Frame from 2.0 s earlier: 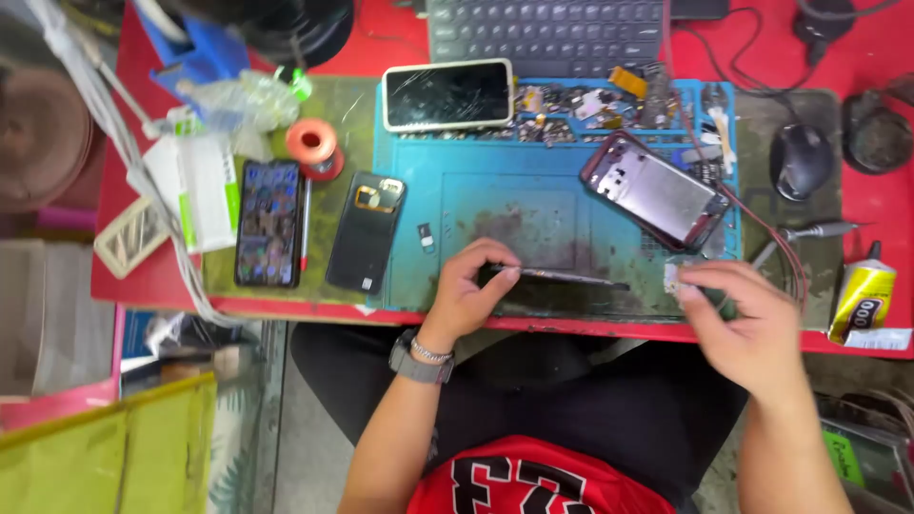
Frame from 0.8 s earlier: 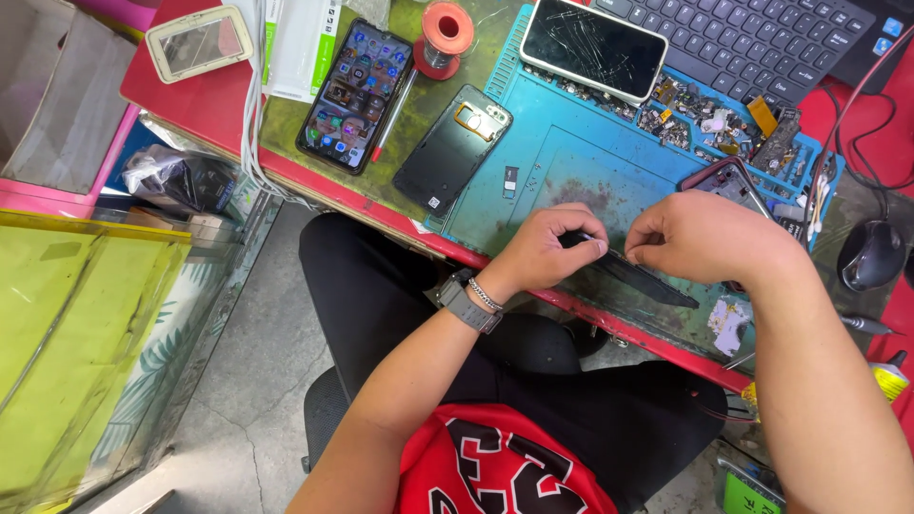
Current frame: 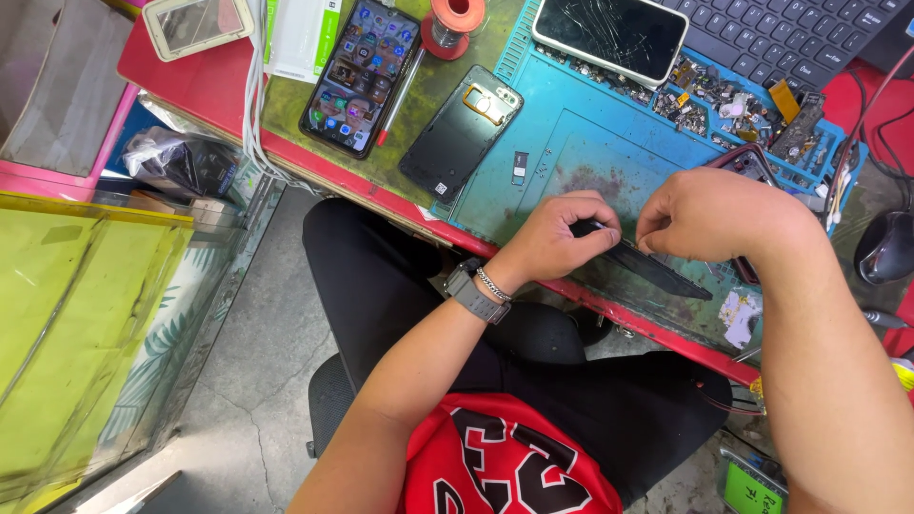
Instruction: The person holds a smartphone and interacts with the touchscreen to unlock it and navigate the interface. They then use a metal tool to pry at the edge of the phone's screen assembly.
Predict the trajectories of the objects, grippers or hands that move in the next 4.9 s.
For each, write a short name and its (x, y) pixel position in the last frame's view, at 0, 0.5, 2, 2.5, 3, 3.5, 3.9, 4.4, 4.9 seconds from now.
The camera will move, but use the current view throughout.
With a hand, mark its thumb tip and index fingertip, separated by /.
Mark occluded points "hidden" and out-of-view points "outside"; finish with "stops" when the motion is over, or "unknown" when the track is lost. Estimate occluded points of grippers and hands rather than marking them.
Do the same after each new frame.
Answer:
black smartphone with notch display: (643, 261) (643, 262) (643, 263) (643, 262) (643, 259) (630, 252) (622, 267) (630, 256) (632, 252)
right hand: (651, 241)/(653, 261) (647, 244)/(656, 261) (651, 240)/(657, 258) (656, 239)/(660, 261) (652, 234)/(644, 256) (642, 253)/(633, 251) (629, 263)/(627, 260) (642, 253)/(634, 254) (642, 245)/(638, 239)

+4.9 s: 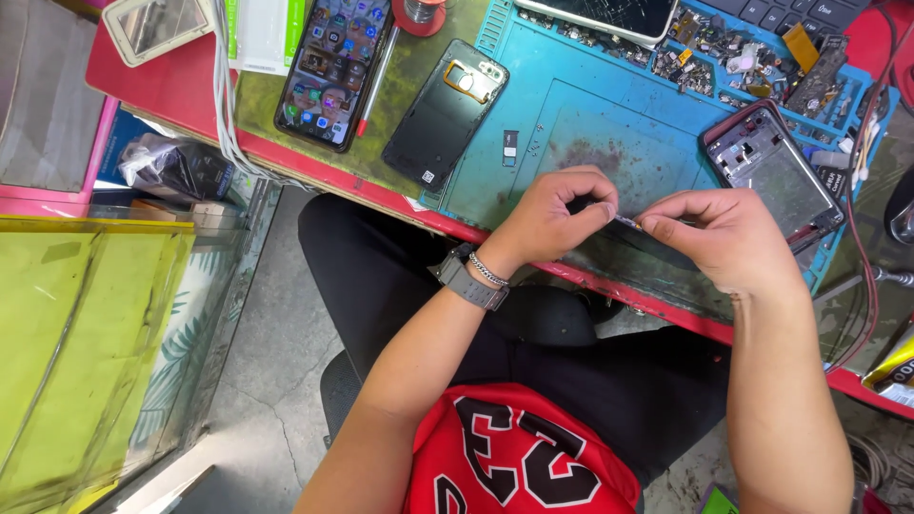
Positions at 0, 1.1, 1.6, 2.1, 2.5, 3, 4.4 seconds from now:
black smartphone with notch display: (634, 233) (632, 234) (632, 234) (633, 233) (656, 239) (598, 285) (590, 315)
left hand: (612, 207)/(609, 220) (613, 209)/(612, 222) (612, 210)/(612, 223) (613, 211)/(614, 223) (620, 200)/(619, 211) (562, 228)/(586, 217) (558, 251)/(582, 240)
right hand: (645, 224)/(641, 217) (646, 224)/(639, 224) (644, 227)/(640, 224) (644, 226)/(641, 227) (687, 254)/(687, 241) (633, 311)/(617, 306) (593, 362)/(581, 347)

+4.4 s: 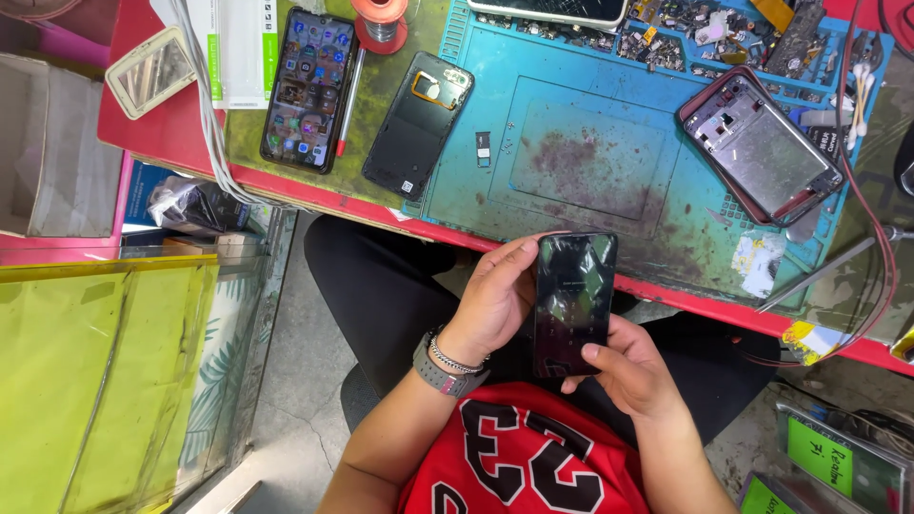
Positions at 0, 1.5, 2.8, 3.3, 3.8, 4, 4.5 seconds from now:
black smartphone with notch display: (574, 304) (599, 318) (608, 346) (607, 345) stops
left hand: (532, 244)/(556, 230) (574, 306)/(576, 242) (579, 331)/(595, 270) (576, 331)/(593, 273) (571, 326)/(587, 270) stops
right hand: (584, 351)/(571, 337) (610, 364)/(585, 326) (648, 327)/(579, 354) (642, 329)/(576, 349) (641, 329)/(565, 341) stops

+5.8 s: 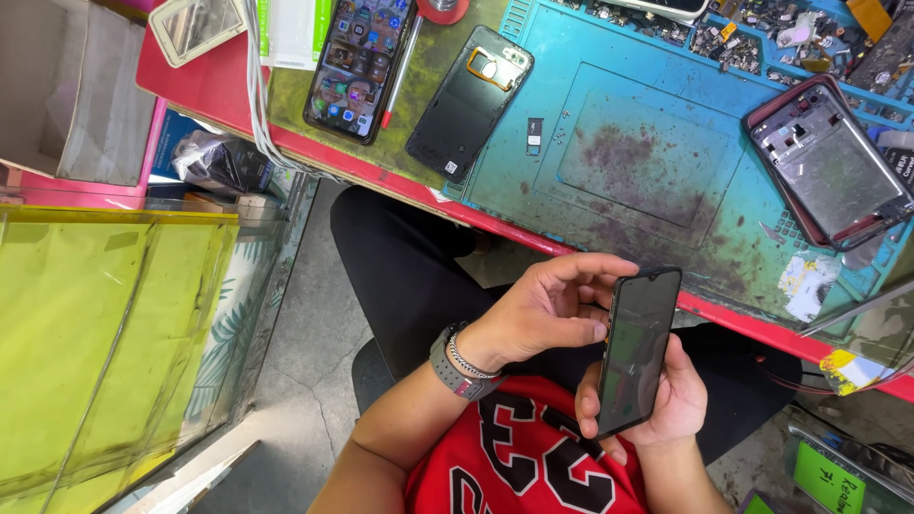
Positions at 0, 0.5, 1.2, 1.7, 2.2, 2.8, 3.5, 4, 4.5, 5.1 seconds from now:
black smartphone with notch display: (637, 351) (631, 350) (607, 342) (612, 348) (625, 344) (670, 327) (695, 317) (683, 322) (675, 341) (673, 331)
left hand: (607, 330)/(633, 273) (595, 330)/(620, 274) (600, 291)/(609, 260) (608, 293)/(615, 272) (591, 283)/(616, 260) (624, 340)/(633, 287) (645, 386)/(650, 271) (634, 365)/(652, 271) (627, 325)/(641, 284) (652, 368)/(651, 306)
right hand: (673, 339)/(596, 337) (667, 343)/(585, 346) (652, 351)/(570, 338) (658, 357)/(570, 328) (679, 343)/(593, 318) (720, 337)/(644, 297) (764, 322)/(694, 290) (730, 334)/(665, 302) (722, 333)/(648, 313) (720, 345)/(638, 307)

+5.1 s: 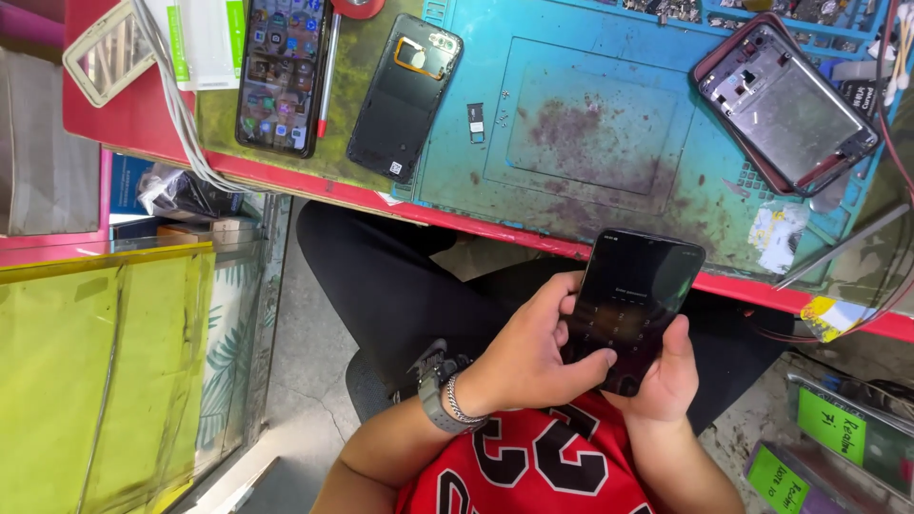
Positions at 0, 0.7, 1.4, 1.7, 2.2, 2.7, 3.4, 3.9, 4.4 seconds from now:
black smartphone with notch display: (631, 311) (636, 314) (642, 324) (634, 360) (633, 360) (653, 307) (646, 318) (634, 352) (625, 350)
left hand: (610, 355)/(605, 290) (613, 362)/(609, 289) (577, 308)/(590, 252) (601, 333)/(644, 278) (604, 357)/(644, 283) (611, 366)/(614, 263) (580, 321)/(602, 258) (589, 346)/(619, 274) (585, 341)/(609, 276)
right hand: (682, 318)/(597, 290) (687, 316)/(598, 289) (684, 303)/(605, 309) (672, 324)/(603, 344) (675, 330)/(607, 360) (714, 305)/(641, 279) (703, 307)/(614, 293) (686, 327)/(593, 361) (677, 329)/(586, 352)

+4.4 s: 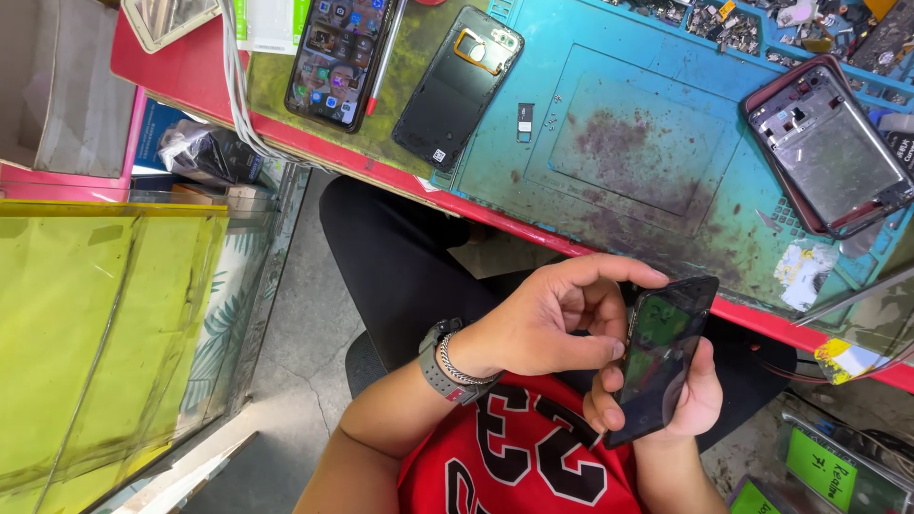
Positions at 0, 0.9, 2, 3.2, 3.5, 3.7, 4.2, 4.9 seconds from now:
left hand: (625, 344)/(660, 282) (617, 347)/(654, 284) (607, 340)/(638, 283) (605, 337)/(637, 276) (605, 339)/(639, 279) (608, 337)/(641, 279) (622, 357)/(657, 275) (612, 353)/(648, 276)
right hand: (707, 346)/(616, 356) (699, 346)/(608, 353) (689, 348)/(599, 338) (688, 346)/(597, 338) (688, 347)/(598, 335) (688, 346)/(597, 344) (688, 335)/(617, 366) (688, 339)/(609, 350)

